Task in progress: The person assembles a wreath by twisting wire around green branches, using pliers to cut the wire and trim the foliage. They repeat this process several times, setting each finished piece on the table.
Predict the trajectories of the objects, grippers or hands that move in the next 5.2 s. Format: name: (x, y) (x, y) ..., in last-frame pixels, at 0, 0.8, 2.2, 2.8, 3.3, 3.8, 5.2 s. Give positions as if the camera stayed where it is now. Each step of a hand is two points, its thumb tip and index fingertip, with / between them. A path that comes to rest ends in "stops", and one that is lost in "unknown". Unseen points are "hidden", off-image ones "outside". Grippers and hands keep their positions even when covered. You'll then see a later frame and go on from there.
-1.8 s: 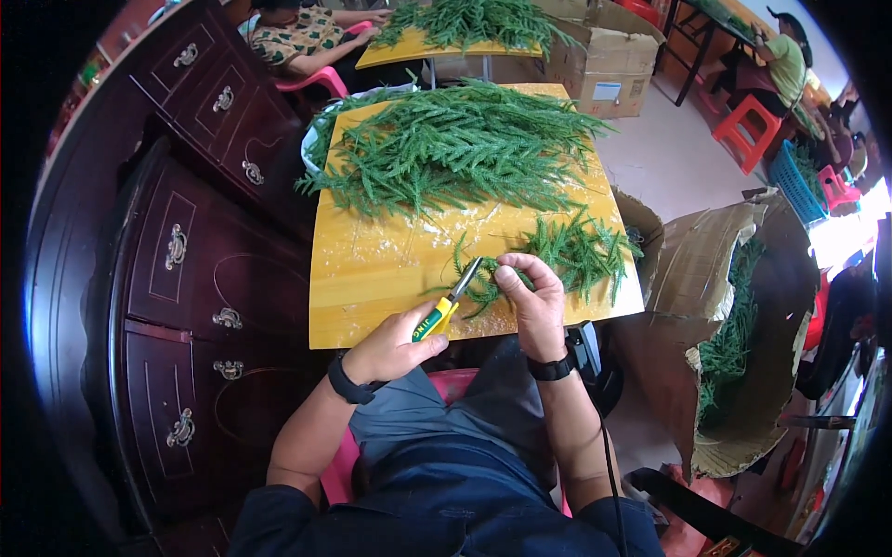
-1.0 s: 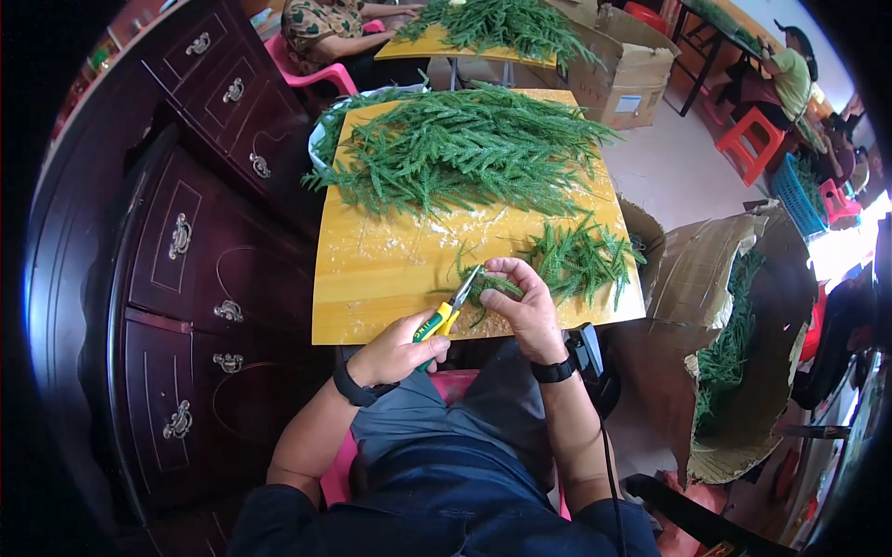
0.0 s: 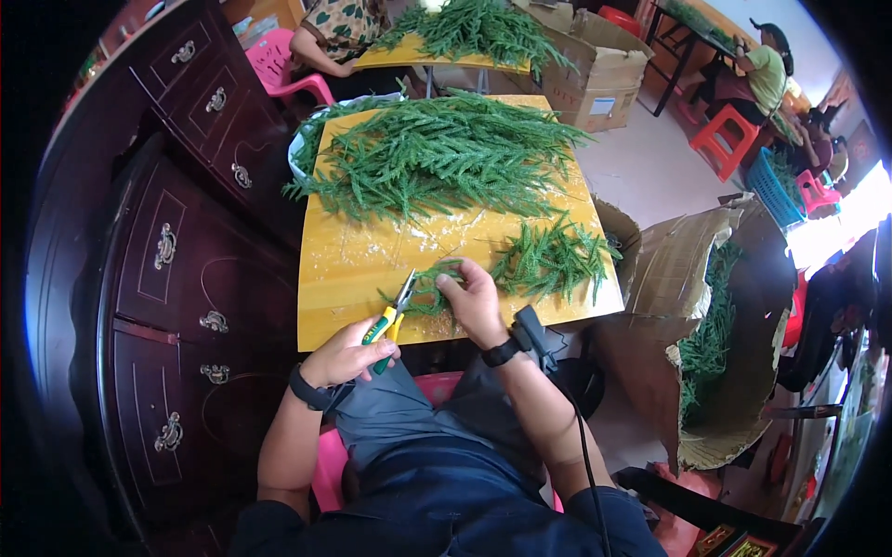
yellow and green pliers: (394, 313) (402, 325) (450, 293) (445, 291) (449, 292) (452, 288) (460, 290)
small green sprig wreath: (432, 288) (428, 268) stops
small green sprig wreath: hidden hidden (494, 282) (490, 294) stops
left hand: (394, 344)/(398, 335) (397, 354)/(420, 341) (447, 331)/(444, 313) (444, 325)/(437, 304) (440, 325)/(436, 300) (447, 327)/(446, 298) (453, 325)/(451, 297)
right hand: (440, 276)/(439, 264) (508, 279)/(511, 254) (513, 265)/(506, 262) (487, 280)/(486, 289) (484, 283)/(485, 290) (485, 284)/(487, 287) (486, 283)/(491, 284)

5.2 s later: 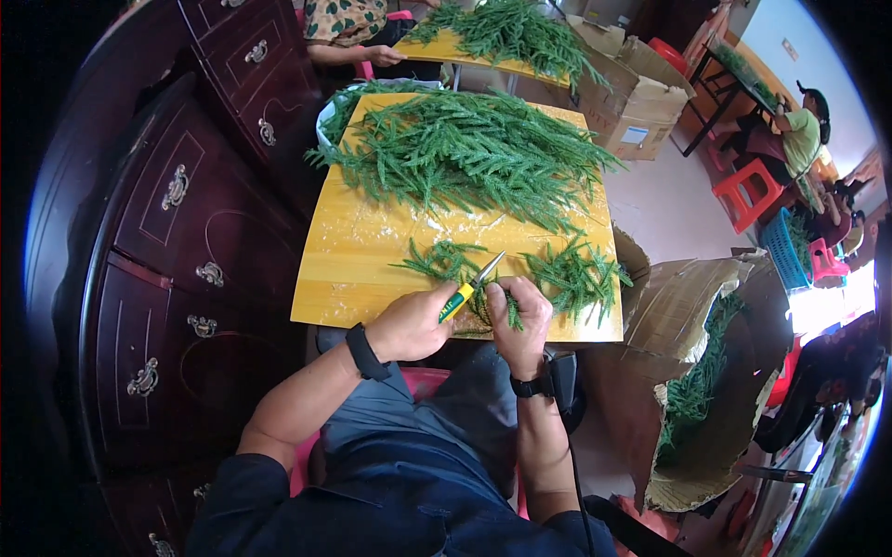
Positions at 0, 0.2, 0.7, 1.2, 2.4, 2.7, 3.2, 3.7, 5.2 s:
yellow and green pliers: (467, 290) (473, 294) (506, 288) (520, 284) (501, 285) (507, 283) (505, 282) (502, 298) (368, 260)
small green sprig wreath: (495, 305) (497, 305) (524, 305) (536, 302) (529, 299) (529, 300) (534, 298) (562, 292) (426, 266)
left hand: (453, 324)/(456, 295) (455, 328)/(459, 298) (486, 321)/(494, 291) (504, 315)/(510, 286) (499, 310)/(493, 309) (496, 303)/(489, 298) (501, 300)/(505, 301) (492, 322)/(504, 316) (366, 296)/(390, 276)
right hand: (495, 288)/(499, 290) (497, 290)/(499, 292) (527, 284)/(523, 289) (541, 282)/(539, 289) (532, 283)/(531, 285) (535, 284)/(537, 283) (551, 276)/(547, 283) (608, 277)/(599, 277) (497, 261)/(510, 247)

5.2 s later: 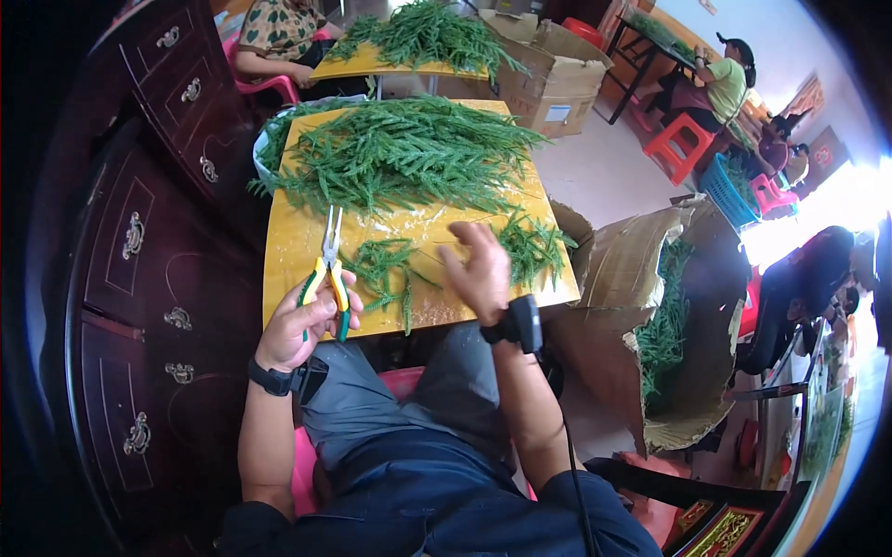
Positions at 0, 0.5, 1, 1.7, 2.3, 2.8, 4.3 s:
yellow and green pliers: (328, 267) (387, 282) (435, 274) (444, 280) (434, 264) (444, 267) (467, 262)
small green sprig wreath: hidden (502, 254) (486, 251) (499, 257) (483, 262) stops
left hand: (333, 301)/(351, 280) (389, 322)/(402, 298) (430, 311)/(429, 282) (436, 310)/(431, 282) (434, 297)/(428, 270) (438, 300)/(435, 276) (461, 291)/(454, 274)
right hand: (445, 248)/(455, 233) (515, 244)/(522, 239) (485, 251)/(490, 247) (487, 250)/(488, 251) (467, 262)/(472, 254) (463, 263)/(470, 256) (484, 256)/(488, 255)

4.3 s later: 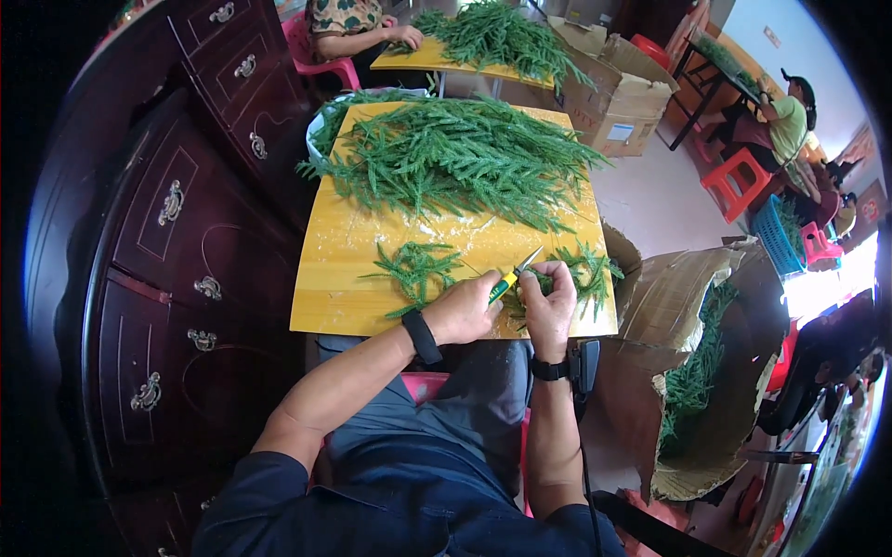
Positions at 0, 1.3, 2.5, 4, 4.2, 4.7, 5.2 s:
yellow and green pliers: (509, 278) (433, 279) (473, 284) (480, 283) (484, 285) (494, 285) (506, 288)
small green sprig wreath: (527, 291) (430, 273) stops
small green sprig wreath: hidden (543, 282) (503, 288) (492, 290) (493, 292) (506, 295) (517, 300)
left hand: (498, 307)/(493, 288) (433, 307)/(445, 294) (466, 317)/(460, 297) (465, 312)/(468, 290) (466, 314)/(473, 287) (473, 318)/(483, 289) (494, 319)/(494, 290)
right hand: (527, 275)/(532, 274) (552, 276)/(556, 261) (509, 281)/(507, 282) (500, 285)/(504, 284) (501, 284)/(506, 285) (512, 278)/(515, 282) (523, 281)/(527, 286)

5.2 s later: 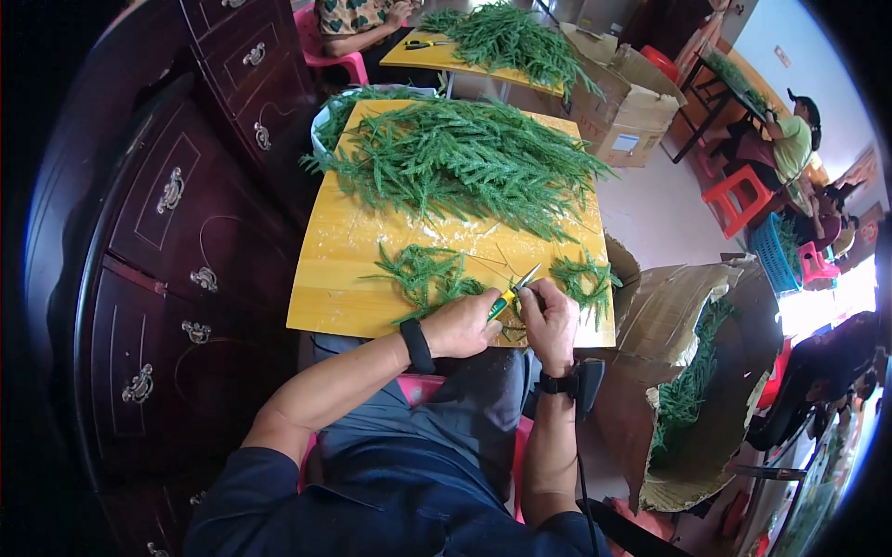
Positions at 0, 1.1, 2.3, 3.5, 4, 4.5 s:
yellow and green pliers: (509, 295) (515, 294) (480, 274) (393, 260) (428, 277) (439, 284)
small green sprig wreath: (520, 309) (528, 312) (585, 286) (450, 289) stops
left hand: (495, 326)/(496, 297) (504, 320)/(509, 296) (473, 300)/(486, 287) (394, 286)/(413, 265) (429, 305)/(444, 283) (442, 315)/(454, 291)
right hand: (527, 290)/(529, 295) (534, 290)/(537, 295) (618, 283)/(610, 279) (521, 255)/(530, 247) (567, 284)/(579, 271) (585, 277)/(590, 264)

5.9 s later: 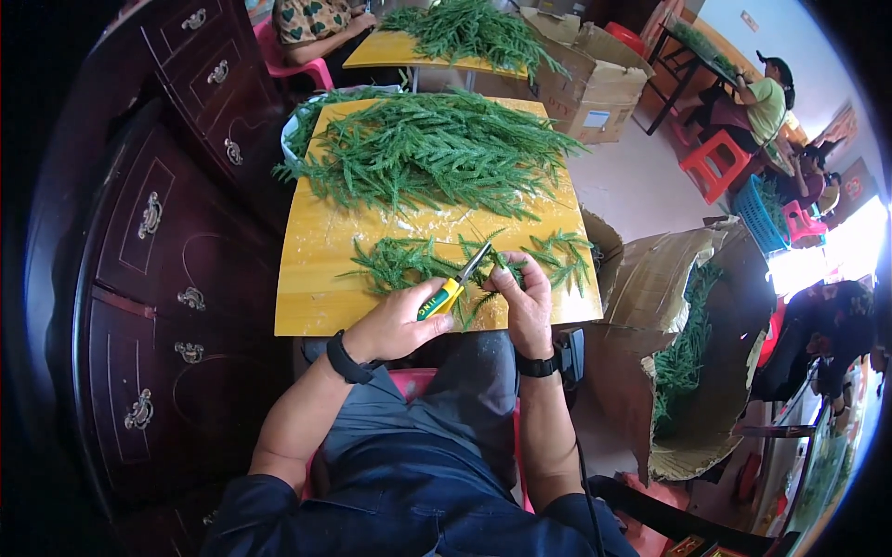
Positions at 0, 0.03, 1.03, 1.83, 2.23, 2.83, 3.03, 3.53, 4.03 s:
yellow and green pliers: (454, 284) (455, 284) (454, 275) (456, 273) (460, 274) (456, 271) (462, 274) (477, 277) (485, 275)
left hand: (453, 317)/(451, 287) (453, 317)/(451, 288) (454, 310)/(455, 285) (452, 309)/(451, 276) (449, 311)/(455, 279) (450, 306)/(451, 271) (455, 310)/(457, 281) (454, 314)/(465, 277) (480, 306)/(476, 277)
right hand: (498, 269)/(497, 259) (499, 269)/(497, 259) (486, 275)/(487, 270) (480, 280)/(483, 277) (483, 278)/(486, 276) (484, 280)/(488, 276) (484, 281)/(489, 277) (493, 279)/(497, 277) (504, 274)/(508, 274)

